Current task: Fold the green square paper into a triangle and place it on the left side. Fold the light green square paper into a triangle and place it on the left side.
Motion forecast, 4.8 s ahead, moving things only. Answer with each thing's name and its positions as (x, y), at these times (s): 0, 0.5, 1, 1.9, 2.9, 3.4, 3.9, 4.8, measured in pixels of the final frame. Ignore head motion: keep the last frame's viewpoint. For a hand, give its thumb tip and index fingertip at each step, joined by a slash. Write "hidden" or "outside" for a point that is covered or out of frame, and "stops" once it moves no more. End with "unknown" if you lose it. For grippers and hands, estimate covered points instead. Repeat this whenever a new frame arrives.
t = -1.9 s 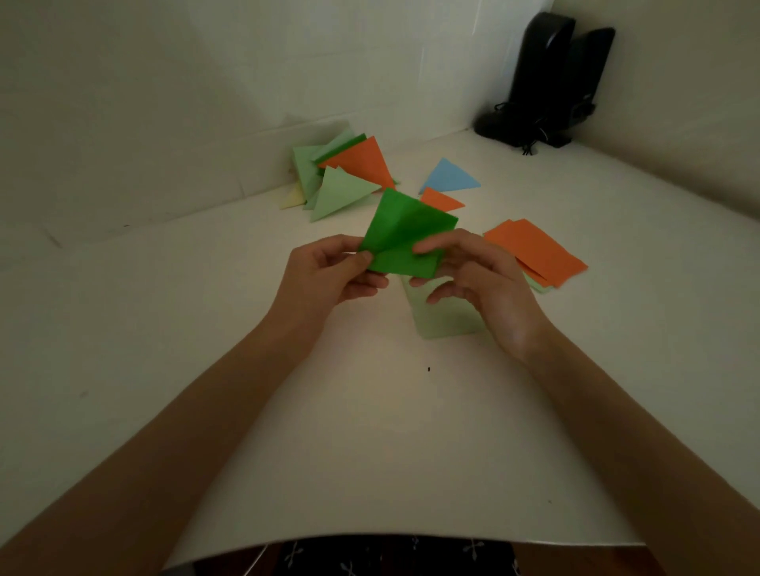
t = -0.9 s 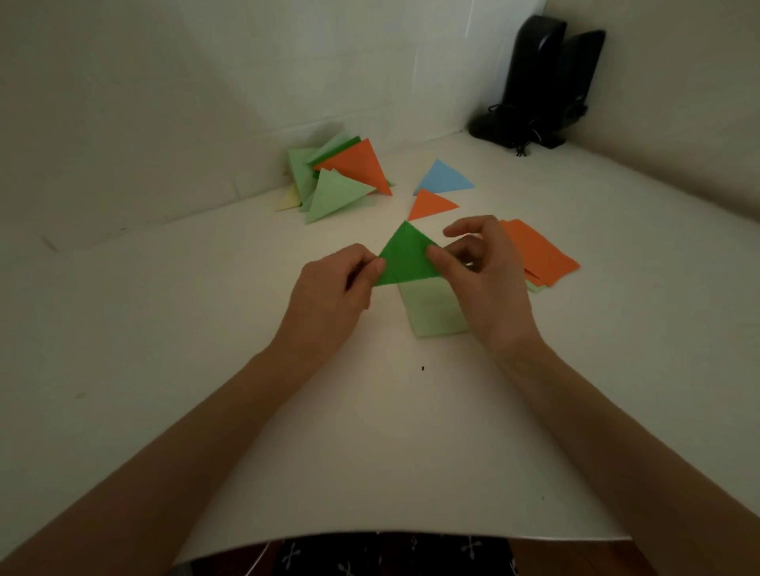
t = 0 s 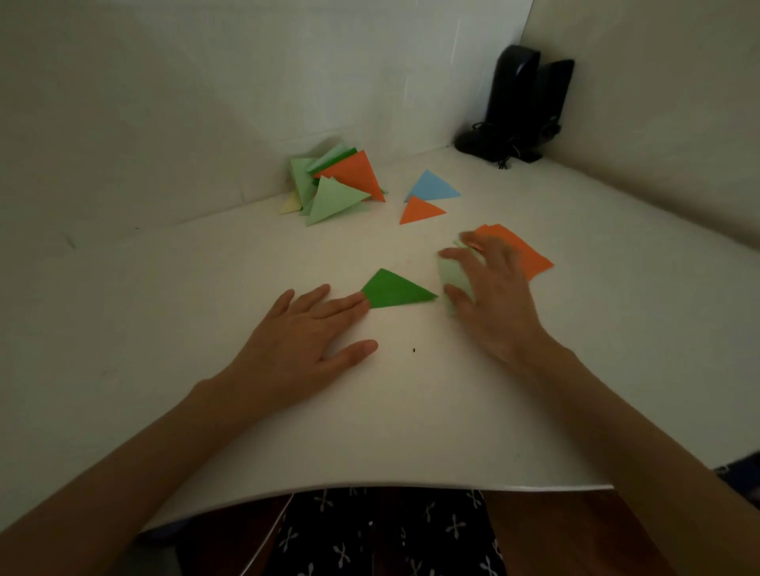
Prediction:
green paper: (393, 290) (381, 291) (385, 272) (432, 201) stops
light green paper: (469, 279) (473, 284) (471, 284) (468, 285) (390, 263) (361, 244) (374, 241) (367, 241)
left hand: (369, 344)/(372, 293) (362, 342)/(351, 317) (376, 323)/(367, 282) (416, 242)/(418, 246) (370, 255)/(383, 244) (356, 232)/(380, 221) (379, 233)/(399, 230) (388, 255)/(386, 242)
right hand: (440, 281)/(440, 252) (380, 296)/(398, 307) (424, 248)/(437, 224) (448, 265)/(450, 259) (393, 289)/(371, 248) (384, 271)/(375, 264) (401, 255)/(410, 274) (398, 252)/(401, 266)

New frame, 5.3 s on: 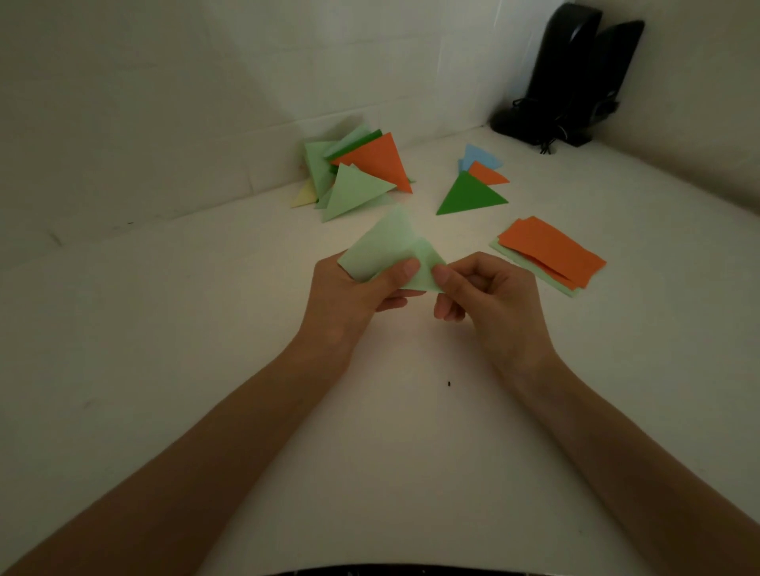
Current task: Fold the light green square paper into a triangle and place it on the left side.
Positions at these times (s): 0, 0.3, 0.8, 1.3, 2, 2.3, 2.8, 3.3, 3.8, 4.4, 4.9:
light green paper: (394, 252) (388, 246) (391, 235) (410, 221) (425, 258) (424, 265) (423, 307) (412, 298) (414, 299) (440, 329) (439, 328)
left hand: (415, 264)/(412, 252) (407, 257)/(401, 244) (385, 243)/(377, 233) (385, 243)/(393, 245) (396, 250)/(400, 250) (403, 252)/(415, 266) (412, 261)/(421, 273) (408, 252)/(421, 259) (403, 254)/(410, 261) (411, 334)/(407, 323) (406, 331)/(408, 317)
right hand: (434, 266)/(435, 282) (435, 272)/(427, 281) (437, 265)/(433, 272) (408, 283)/(411, 272) (439, 261)/(435, 262) (433, 277)/(434, 273) (439, 268)/(439, 262) (437, 270)/(422, 261) (435, 263)/(436, 259) (438, 283)/(429, 282) (429, 301)/(431, 295)

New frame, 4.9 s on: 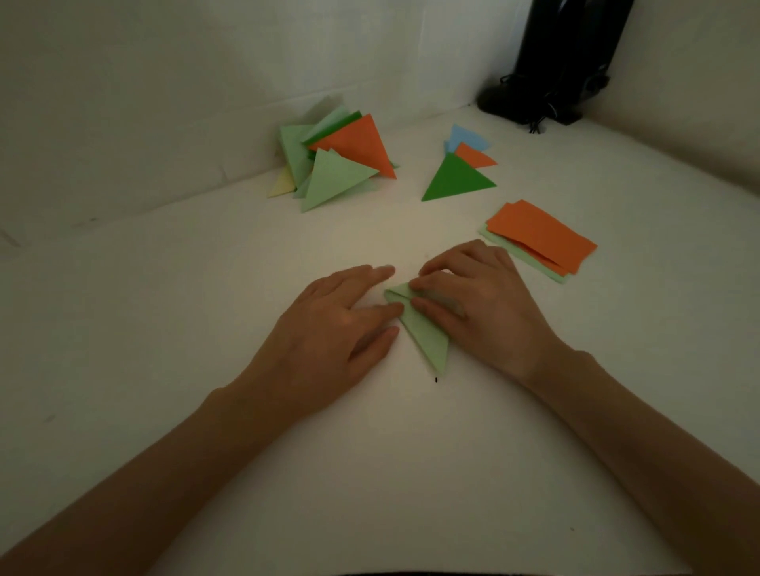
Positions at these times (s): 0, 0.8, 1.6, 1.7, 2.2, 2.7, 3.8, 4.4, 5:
light green paper: (425, 321) (427, 325) (427, 321) (425, 319) (429, 327) (430, 331) (427, 339) (420, 326) (408, 337)
left hand: (391, 326)/(393, 310) (388, 324)/(395, 307) (387, 328)/(371, 306) (371, 302)/(363, 291) (390, 299)/(390, 294) (385, 308)/(391, 306) (374, 339)/(378, 328) (391, 304)/(387, 288) (389, 318)/(392, 307)
right hand: (414, 294)/(416, 287) (428, 292)/(400, 280) (407, 318)/(407, 288) (403, 322)/(406, 278) (411, 303)/(416, 258) (419, 308)/(409, 298) (425, 356)/(429, 316) (418, 287)/(412, 270) (420, 320)/(413, 318)

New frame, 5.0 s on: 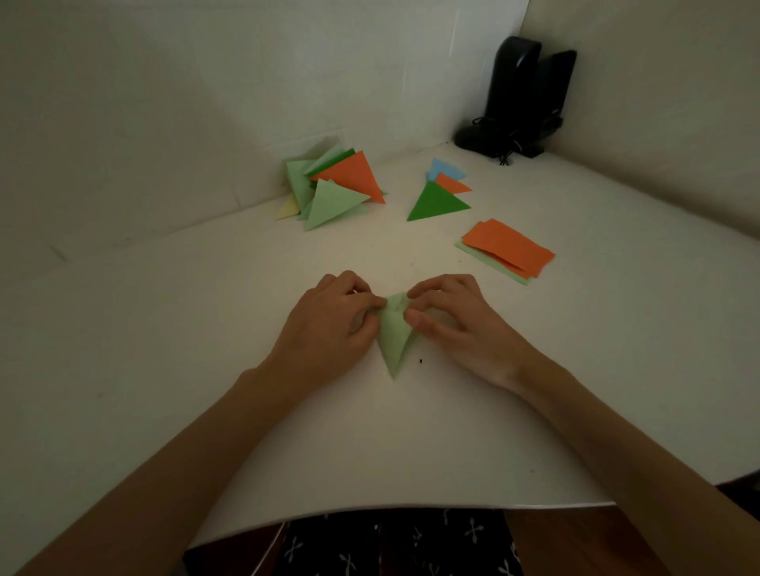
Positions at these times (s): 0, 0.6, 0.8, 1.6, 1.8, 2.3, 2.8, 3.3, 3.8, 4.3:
light green paper: (397, 328) (387, 341) (389, 334) (386, 339) (397, 325) (399, 329) (411, 317) (413, 317) (412, 311) (416, 310)
left hand: (380, 310)/(384, 306) (379, 335)/(366, 327) (376, 329)/(376, 299) (353, 323)/(376, 314) (382, 318)/(373, 313) (388, 309)/(376, 304) (397, 322)/(382, 306) (394, 305)/(377, 300) (391, 343)/(384, 322) (382, 342)/(377, 324)
right hand: (406, 311)/(400, 313) (399, 315)/(392, 311) (403, 301)/(409, 277) (382, 363)/(399, 331) (402, 320)/(404, 328) (408, 322)/(407, 319) (413, 333)/(429, 269) (423, 305)/(437, 320) (408, 310)/(434, 304) (470, 309)/(465, 270)

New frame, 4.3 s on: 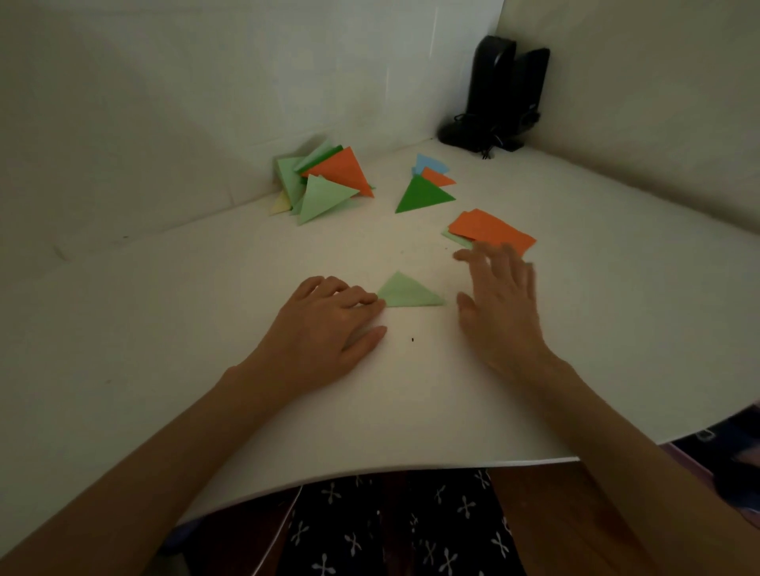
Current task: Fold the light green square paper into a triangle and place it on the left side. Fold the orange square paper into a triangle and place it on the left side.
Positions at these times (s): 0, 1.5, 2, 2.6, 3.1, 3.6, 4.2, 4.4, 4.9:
light green paper: (406, 292) (403, 289) (413, 273) (432, 192) (423, 194) stops
orange paper: (494, 230) (494, 230) (494, 230) (481, 242) (406, 259) (377, 264) (404, 246) (407, 248) (409, 267)
left hand: (376, 323)/(370, 309) (387, 325)/(382, 306) (417, 308)/(400, 273) (424, 212)/(416, 189) (382, 230)/(398, 251) (373, 256)/(389, 254) (393, 273)/(391, 229) (388, 272)/(389, 224) (376, 278)/(381, 259)
right hand: (457, 291)/(451, 254) (392, 318)/(378, 291) (452, 272)/(463, 250) (479, 257)/(486, 261) (417, 254)/(417, 254) (383, 283)/(376, 270) (415, 254)/(415, 264) (407, 256)/(418, 258) (403, 275)/(422, 226)

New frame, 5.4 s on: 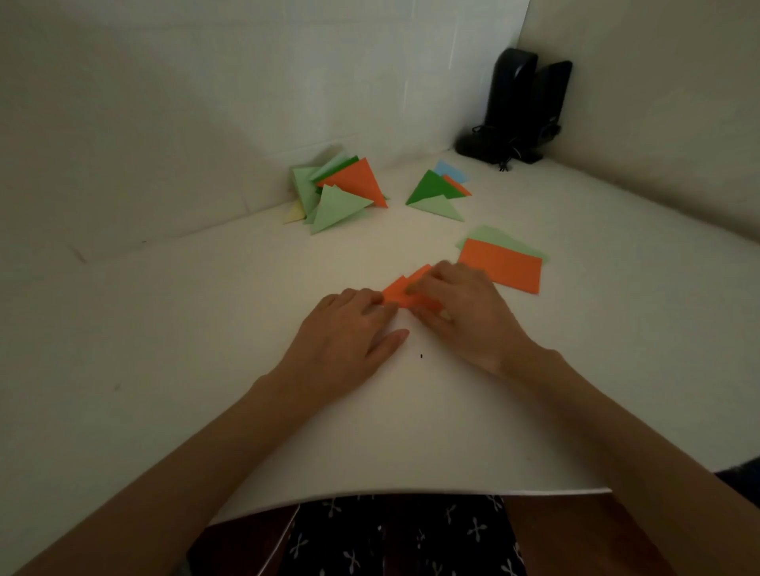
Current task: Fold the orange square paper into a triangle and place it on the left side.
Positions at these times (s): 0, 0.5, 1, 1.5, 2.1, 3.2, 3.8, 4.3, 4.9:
orange paper: (416, 289) (423, 292) (412, 286) (414, 287) (411, 314) (394, 307) (398, 307) (411, 311) (406, 309)
left hand: (398, 332)/(382, 321) (400, 336)/(388, 304) (389, 337)/(381, 308) (383, 327)/(375, 318) (389, 305)/(381, 297) (372, 338)/(393, 338) (374, 344)/(397, 342) (407, 326)/(392, 320) (396, 328)/(384, 332)
right hand: (411, 306)/(408, 291) (432, 321)/(430, 309) (407, 310)/(392, 290) (432, 297)/(424, 279) (418, 335)/(407, 312) (409, 306)/(418, 311) (427, 299)/(439, 290) (423, 308)/(420, 294) (411, 326)/(412, 323)

